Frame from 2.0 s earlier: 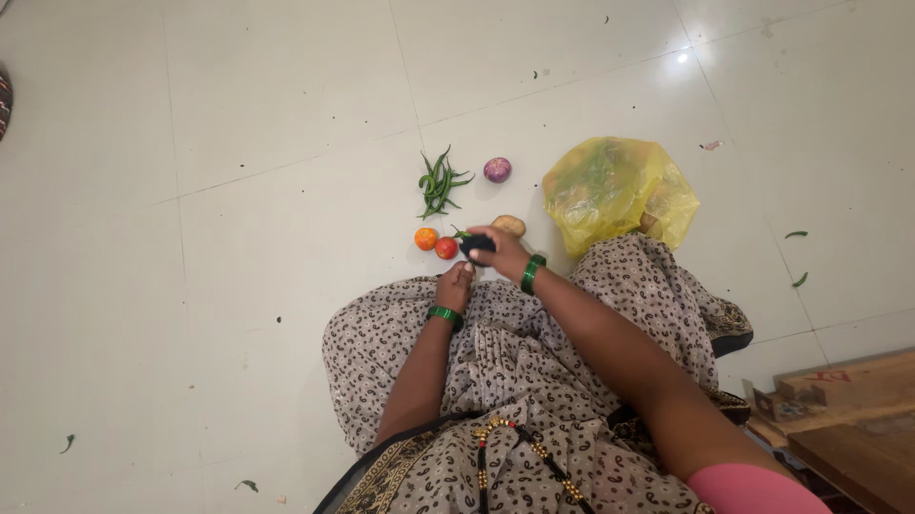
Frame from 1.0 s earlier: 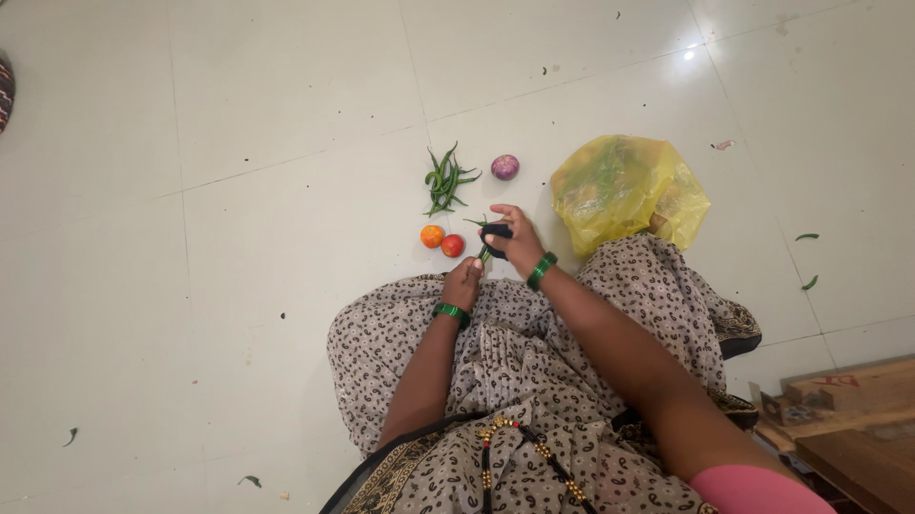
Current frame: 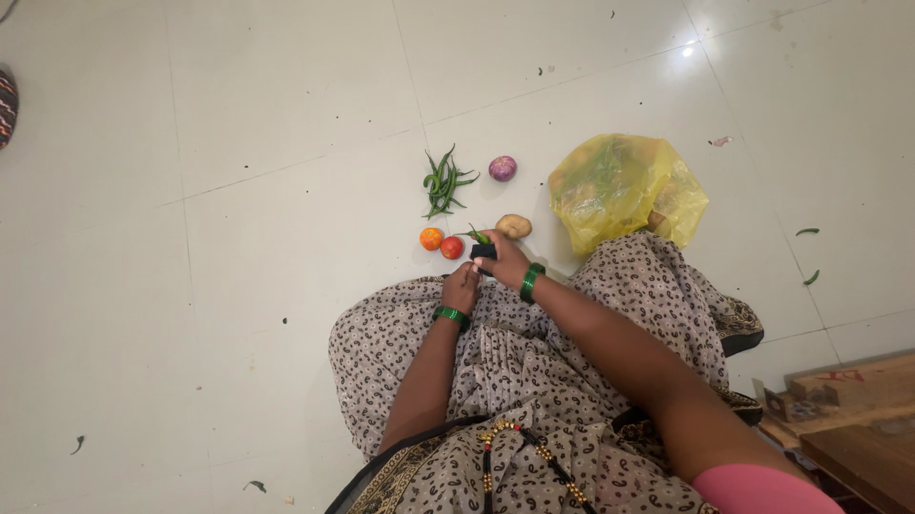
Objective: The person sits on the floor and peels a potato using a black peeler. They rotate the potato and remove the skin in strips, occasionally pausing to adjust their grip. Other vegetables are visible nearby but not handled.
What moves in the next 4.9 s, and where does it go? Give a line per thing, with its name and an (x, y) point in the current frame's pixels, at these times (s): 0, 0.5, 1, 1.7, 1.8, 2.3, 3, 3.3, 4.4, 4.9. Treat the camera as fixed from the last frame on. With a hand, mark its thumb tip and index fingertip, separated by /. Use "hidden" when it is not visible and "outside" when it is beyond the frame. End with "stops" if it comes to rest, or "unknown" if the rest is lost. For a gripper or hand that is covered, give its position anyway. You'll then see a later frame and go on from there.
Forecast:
black cloth: (483, 253) (512, 261) (493, 278) (490, 280) (490, 280) (544, 255) (621, 220) (621, 196) hidden hidden
green chili: (480, 240) (451, 224) (425, 190) (420, 175) (420, 174) (430, 169) hidden hidden hidden hidden
left hand: (476, 264)/(478, 275) (447, 244)/(450, 251) (427, 195)/(424, 207) (423, 179)/(414, 195) (421, 183)/(410, 198) (445, 254)/(445, 259) (472, 266)/(465, 267) (475, 270)/(468, 270) stops
right hand: (476, 261)/(476, 233) (511, 272)/(500, 249) (492, 290)/(482, 268) (489, 296)/(475, 275) (489, 296)/(476, 275) (507, 263)/(492, 249) (620, 206)/(619, 200) (619, 177)/(614, 172) (602, 174)/(611, 159) (610, 201)/(618, 190)

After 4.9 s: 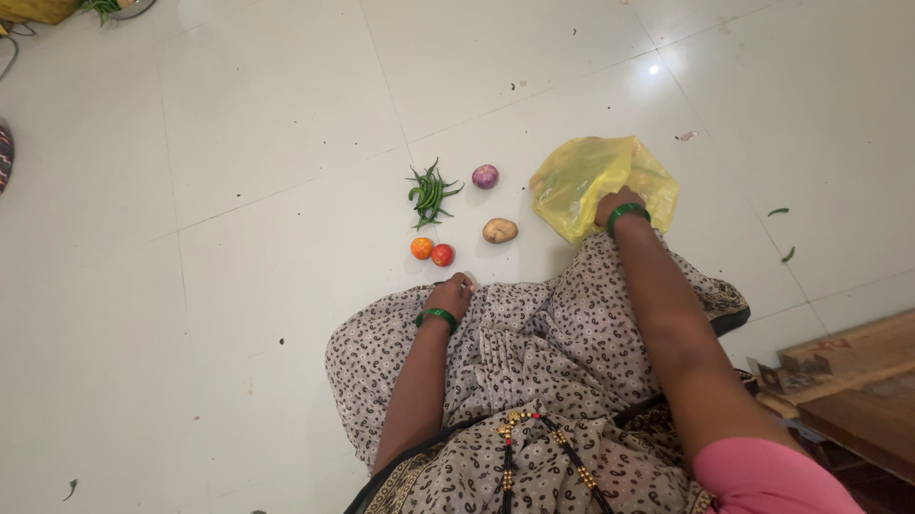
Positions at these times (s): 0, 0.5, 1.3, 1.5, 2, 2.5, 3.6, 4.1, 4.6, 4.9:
black cloth: hidden hidden (513, 267) (500, 260) (500, 255) (451, 267) (456, 247) (447, 249) (445, 255) (454, 240)
left hand: (472, 287)/(466, 285) (478, 275)/(471, 265) (457, 266)/(457, 257) (454, 267)/(458, 256) (453, 262)/(454, 253) (464, 278)/(452, 252) (469, 275)/(454, 250) (465, 273)/(449, 254) (462, 275)/(448, 254) (472, 274)/(456, 252)
right hand: (594, 206)/(602, 195) (610, 209)/(649, 195) (528, 242)/(516, 246) (508, 273)/(513, 242) (511, 263)/(512, 232) (464, 273)/(447, 261) (479, 259)/(464, 245) (472, 264)/(454, 253) (466, 278)/(450, 267) (474, 256)/(460, 240)

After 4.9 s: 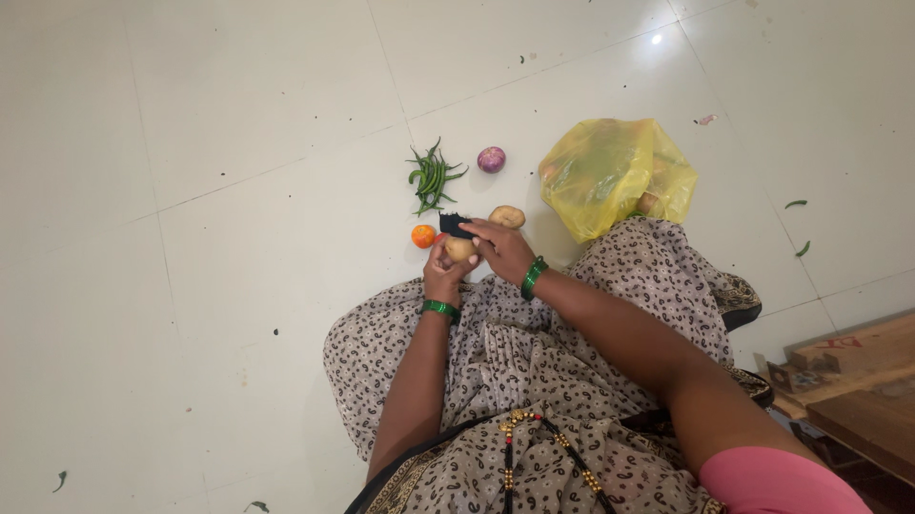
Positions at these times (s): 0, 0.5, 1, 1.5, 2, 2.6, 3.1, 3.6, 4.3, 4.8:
black cloth: (456, 224) (449, 234) (451, 243) (459, 228) stops
right hand: (476, 240)/(462, 224) (476, 245)/(455, 235) (474, 255)/(453, 251) (483, 234)/(468, 225) (481, 239)/(464, 229) (479, 247)/(459, 243) (484, 232)/(470, 225) (480, 246)/(461, 242) (481, 248)/(462, 245) (481, 242)/(464, 237)

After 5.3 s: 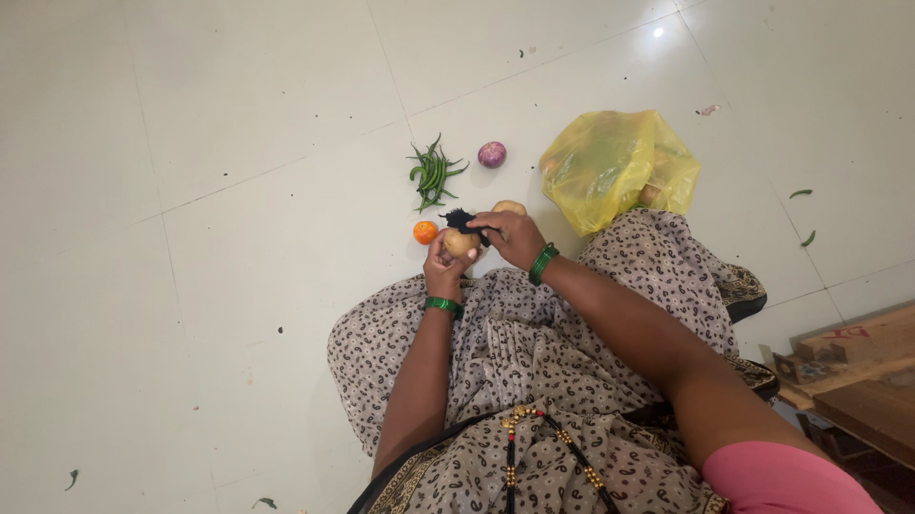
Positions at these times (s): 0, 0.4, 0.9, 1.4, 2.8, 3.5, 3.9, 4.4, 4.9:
right hand: (484, 232)/(471, 222) (480, 243)/(464, 242) (482, 238)/(467, 236) (487, 234)/(472, 225) (483, 241)/(473, 229) (482, 250)/(471, 243) (488, 238)/(477, 227) (481, 248)/(469, 241) (487, 233)/(480, 224)

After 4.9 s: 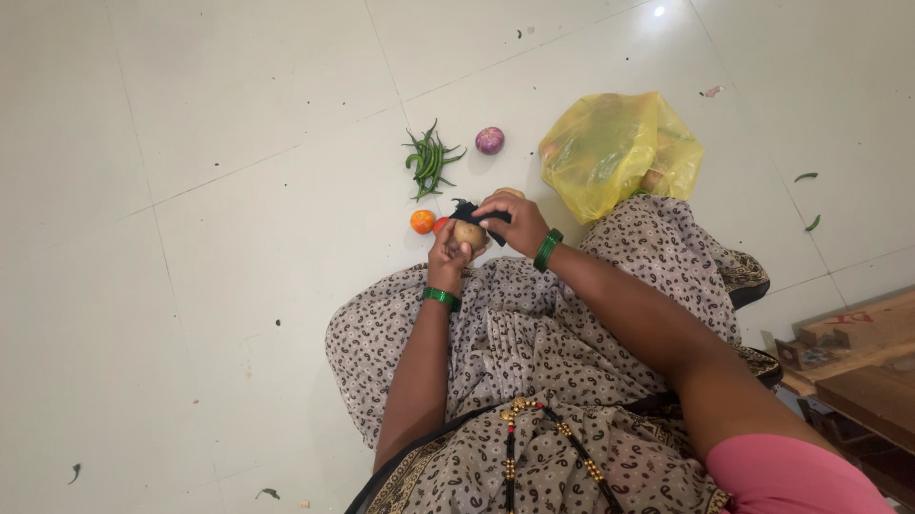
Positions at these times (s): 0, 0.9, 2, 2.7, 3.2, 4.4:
black cloth: (472, 216) (460, 231) (473, 220) (478, 210) (460, 233) (480, 210)
left hand: (468, 241)/(459, 219) (470, 242)/(460, 216) (471, 240)/(461, 216) (479, 244)/(469, 217) (483, 251)/(478, 236) (477, 244)/(467, 221)
right hand: (485, 224)/(477, 215) (479, 240)/(467, 232) (479, 224)/(475, 213) (483, 216)/(484, 210) (474, 238)/(465, 228) (484, 215)/(482, 206)

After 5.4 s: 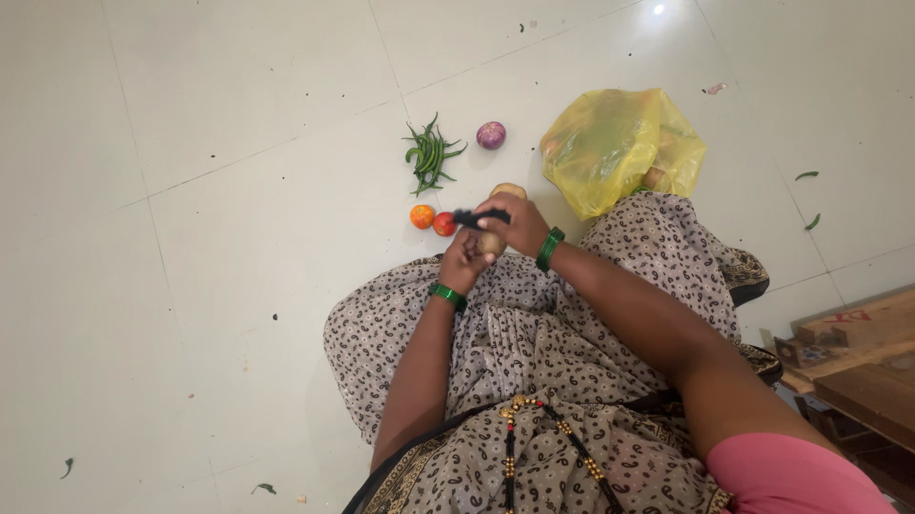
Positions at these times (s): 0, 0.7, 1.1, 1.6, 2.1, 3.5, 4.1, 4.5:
black cloth: (478, 218) (481, 212) (480, 228) (472, 243) (450, 245) (456, 214) (462, 212) (448, 232)
brown potato: (489, 243) (484, 236) (458, 226) (458, 225) (442, 235) (462, 235) stops
left hand: (492, 255)/(481, 225) (485, 250)/(472, 222) (449, 225)/(451, 214) (462, 245)/(448, 213) (443, 252)/(435, 236) (461, 239)/(447, 224) stops
right hand: (481, 224)/(478, 213) (489, 214)/(487, 208) (479, 233)/(479, 223) (474, 252)/(472, 239) (463, 252)/(458, 243) (470, 222)/(460, 211) (472, 220)/(462, 204) (475, 230)/(454, 224)

